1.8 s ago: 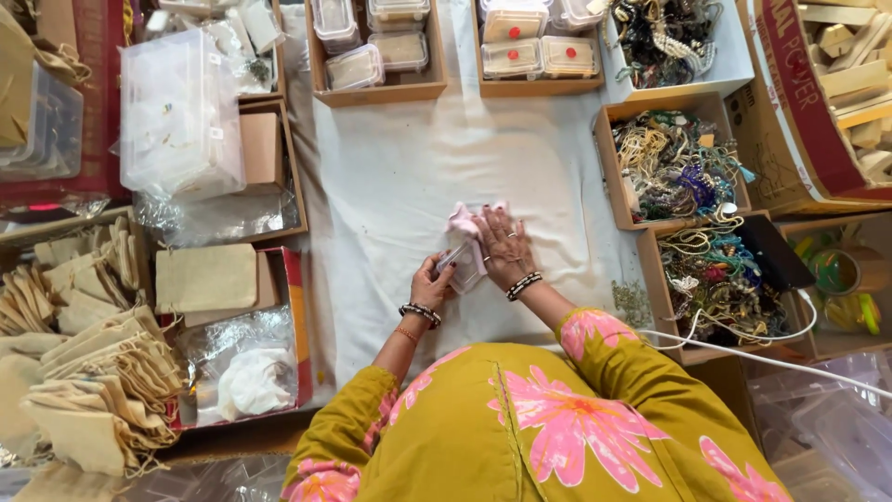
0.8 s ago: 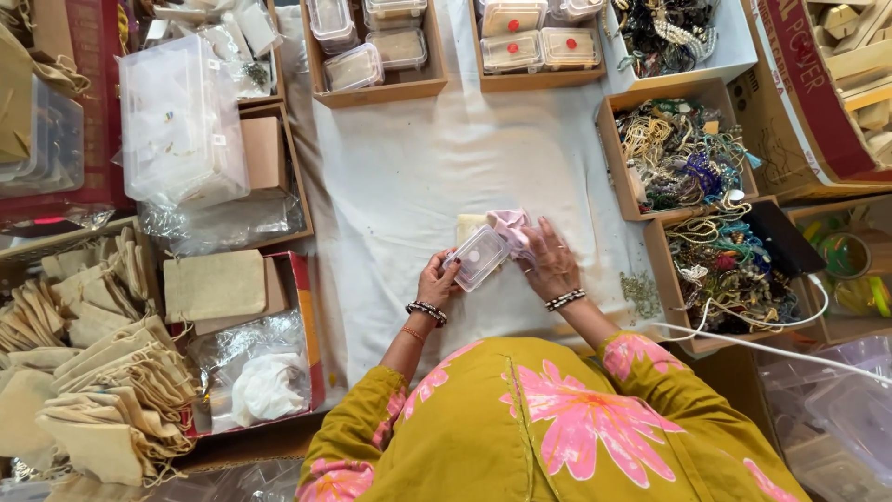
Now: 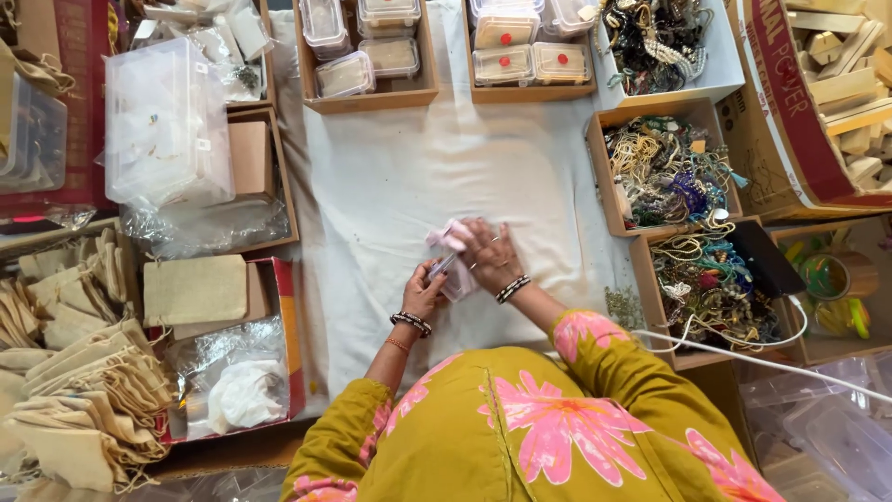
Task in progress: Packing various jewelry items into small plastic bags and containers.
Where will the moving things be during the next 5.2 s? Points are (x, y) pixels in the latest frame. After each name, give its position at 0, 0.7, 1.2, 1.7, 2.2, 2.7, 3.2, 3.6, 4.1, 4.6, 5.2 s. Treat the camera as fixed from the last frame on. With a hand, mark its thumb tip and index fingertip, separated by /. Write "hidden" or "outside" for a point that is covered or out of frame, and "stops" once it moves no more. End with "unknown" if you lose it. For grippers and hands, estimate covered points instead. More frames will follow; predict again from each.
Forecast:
small clear plastic box with red dot: (452, 273) (456, 268) (464, 244) (463, 280) (450, 274) (472, 277) (479, 274) (449, 270) (466, 252) (464, 272) (442, 255)
pink wiping cloth: (453, 238) (468, 230) (479, 271) (501, 307) (458, 253) (478, 251) (487, 250) (455, 251) (484, 285) (483, 290) (438, 235)
left hand: (443, 274)/(442, 260) (443, 274)/(442, 260) (454, 264)/(435, 237) (456, 275)/(439, 241) (457, 275)/(452, 260) (459, 289)/(460, 267) (466, 285)/(468, 265) (465, 281)/(463, 263) (456, 267)/(439, 236) (461, 271)/(445, 241) (458, 261)/(458, 251)
right hand: (460, 255)/(455, 228) (480, 240)/(480, 222) (487, 249)/(485, 232) (487, 271)/(476, 271) (451, 290)/(455, 266) (501, 240)/(486, 250) (509, 232)/(502, 241) (452, 286)/(447, 265) (495, 246)/(478, 246) (478, 252)/(484, 260) (445, 268)/(439, 243)

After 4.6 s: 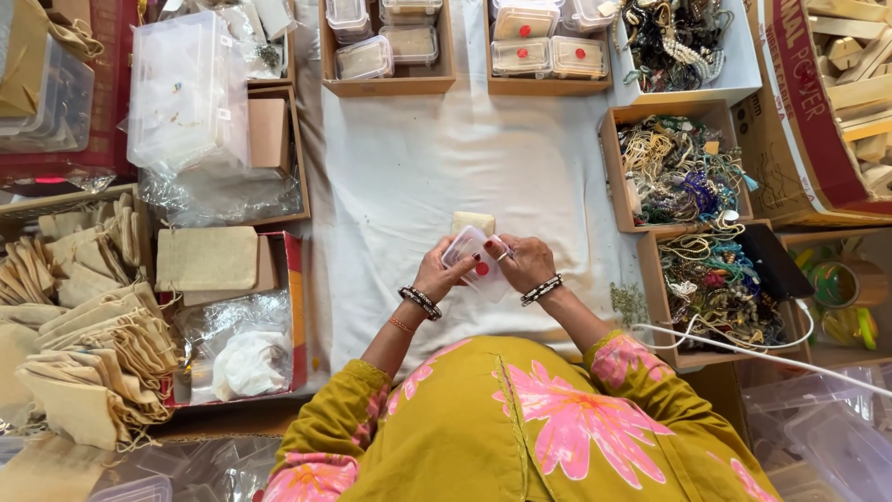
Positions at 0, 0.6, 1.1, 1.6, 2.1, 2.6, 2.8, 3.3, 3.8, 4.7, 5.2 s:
small clear plastic box with red dot: (474, 261) (453, 245) (455, 274) (478, 256) (441, 238) (456, 244) (460, 232) (483, 236) (467, 273) (485, 279) (456, 234)
pink wiping cloth: (492, 279) (451, 219) (456, 234) (502, 234) (521, 236) (484, 221) (454, 235) (442, 245) (483, 222) (497, 248) (490, 255)
left hand: (472, 260)/(456, 230) (468, 251)/(469, 242) (451, 234)/(485, 233) (455, 244)/(472, 224) (414, 231)/(431, 205) (430, 234)/(449, 216) (444, 237)/(473, 228) (452, 248)/(472, 235) (454, 243)/(482, 236) (484, 252)/(484, 235) (431, 225)/(425, 210)
right hand: (489, 241)/(494, 250) (457, 252)/(452, 227) (453, 268)/(443, 247) (507, 208)/(505, 225) (500, 259)/(510, 222) (475, 240)/(474, 224) (446, 261)/(436, 239) (437, 282)/(423, 256) (458, 233)/(461, 227) (499, 217)/(503, 236) (486, 242)/(481, 223)

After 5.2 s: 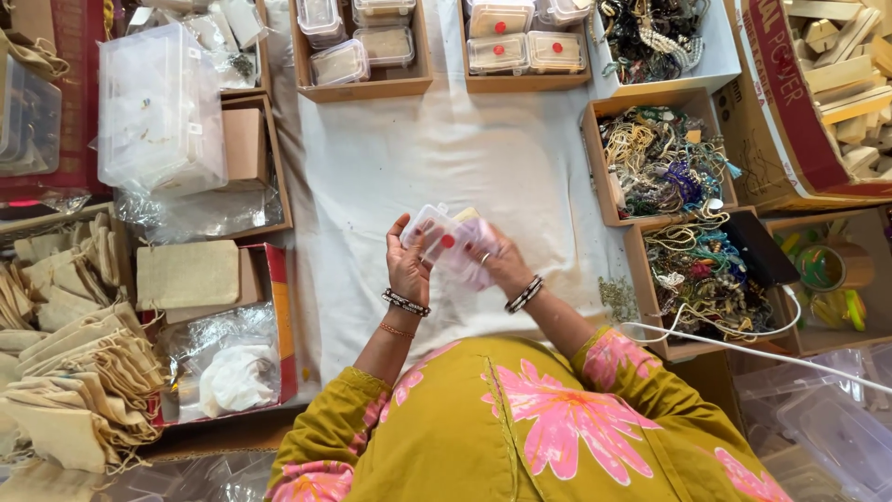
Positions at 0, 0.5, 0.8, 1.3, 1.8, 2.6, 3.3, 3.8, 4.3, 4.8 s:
small clear plastic box with red dot: (438, 238) (486, 251) (453, 261) (457, 247) (454, 248) (430, 248) (469, 242) (471, 269) (490, 287) (462, 242)
pink wiping cloth: (474, 258) (440, 272) (453, 251) (492, 264) (483, 260) (466, 270) (452, 257) (486, 246) stops
left hand: (412, 231)/(406, 216) (450, 246)/(470, 243) (455, 263)/(459, 249) (443, 264)/(427, 228) (450, 265)/(439, 240) (428, 243)/(406, 227) (463, 265)/(450, 241) (472, 292)/(465, 262) (479, 306)/(484, 267) (441, 249)/(433, 236)
right hand: (468, 246)/(463, 226) (443, 278)/(432, 256) (443, 260)/(437, 243) (498, 228)/(480, 231) (493, 225)/(464, 232) (479, 243)/(458, 252) (460, 258)/(454, 239) (493, 220)/(484, 224) (498, 224)/(478, 239) (481, 231)/(471, 227)

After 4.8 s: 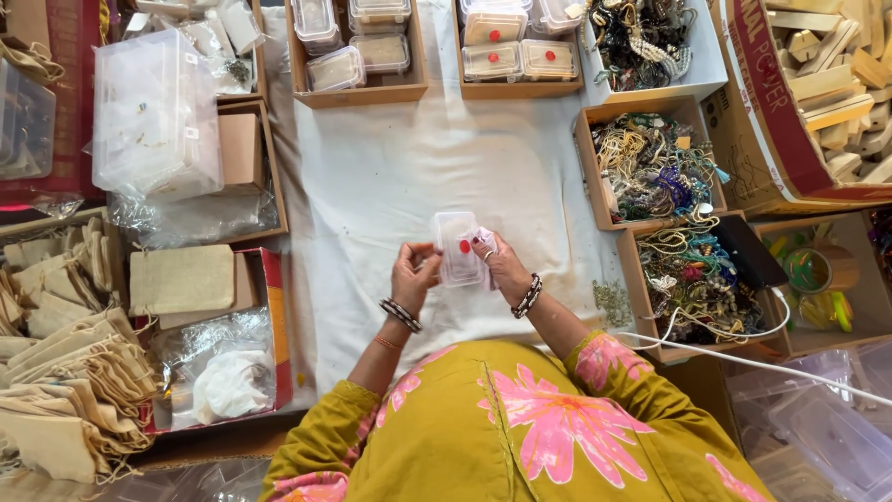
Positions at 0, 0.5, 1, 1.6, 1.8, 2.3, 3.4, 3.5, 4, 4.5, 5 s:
small clear plastic box with red dot: (459, 248) (425, 254) (442, 254) (456, 280) (449, 287) (424, 278) (431, 270) stops
pink wiping cloth: (484, 255) (463, 271) (487, 259) (479, 265) (534, 253) (543, 259) (597, 256) stops
brown cord necklace with pendant: hidden hidden hidden hidden hidden hidden hidden hidden (652, 135) (735, 122) (751, 130)
left hand: (438, 255)/(430, 242) (426, 250)/(403, 221) (421, 247)/(400, 238) (462, 298)/(458, 276) (443, 304)/(443, 281) (416, 288)/(410, 274) (427, 279)/(420, 270) (428, 281)/(420, 271) stops
right hand: (478, 237)/(467, 233) (457, 267)/(448, 259) (476, 245)/(469, 242) (463, 263)/(463, 253) (513, 263)/(522, 247) (523, 278)/(529, 250) (673, 122)/(670, 121) (670, 115)/(670, 110) (654, 123)/(655, 117) (782, 77)/(788, 69) outside

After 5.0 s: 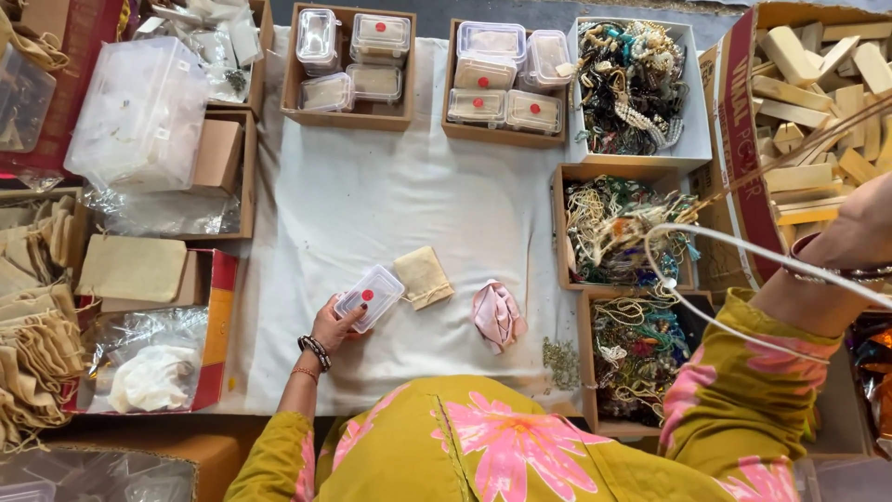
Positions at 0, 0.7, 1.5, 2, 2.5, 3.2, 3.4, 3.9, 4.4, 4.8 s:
small clear plastic box with red dot: (369, 298) (366, 298) (422, 303) (421, 302) (430, 295) (412, 296) (408, 299) (413, 290) (367, 287) (353, 282)
brown cord necklace with pendant: (676, 209) (569, 248) hidden hidden hidden hidden hidden hidden hidden hidden
left hand: (364, 308)/(359, 298) (359, 307)/(355, 299) (412, 307)/(413, 291) (432, 319)/(408, 284) (383, 285)/(406, 275) (405, 305)/(386, 271) (407, 301)/(386, 276) (387, 300)/(377, 267) (354, 303)/(340, 269) (341, 297)/(318, 270)
right hand: outside/(874, 103) (541, 217)/(549, 201) (431, 331)/(425, 293) (441, 328)/(432, 296) (446, 330)/(439, 279) (431, 321)/(424, 287) (434, 318)/(422, 293) (471, 251)/(456, 261) (416, 268)/(414, 247) (425, 290)/(415, 275)

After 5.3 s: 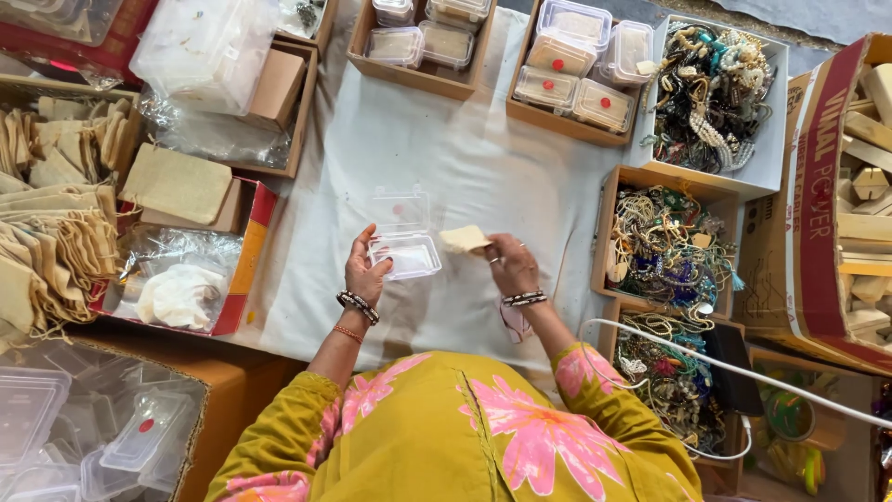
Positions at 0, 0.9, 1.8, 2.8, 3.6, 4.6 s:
small clear plastic box with red dot: (403, 250) (446, 249) (477, 253) (471, 260) (458, 275) (385, 268)
folded beige drawstring pouch: (464, 240) (444, 266) (473, 269) (469, 273) (452, 286) (375, 273)
left hand: (392, 263)/(376, 225) (434, 258)/(416, 225) (468, 292)/(444, 228) (442, 289)/(449, 244) (441, 272)/(439, 259) (357, 243)/(381, 244)
right hand: (488, 247)/(489, 239) (468, 280)/(469, 271) (489, 267)/(496, 251) (490, 275)/(501, 256) (474, 279)/(481, 266) (386, 297)/(410, 255)

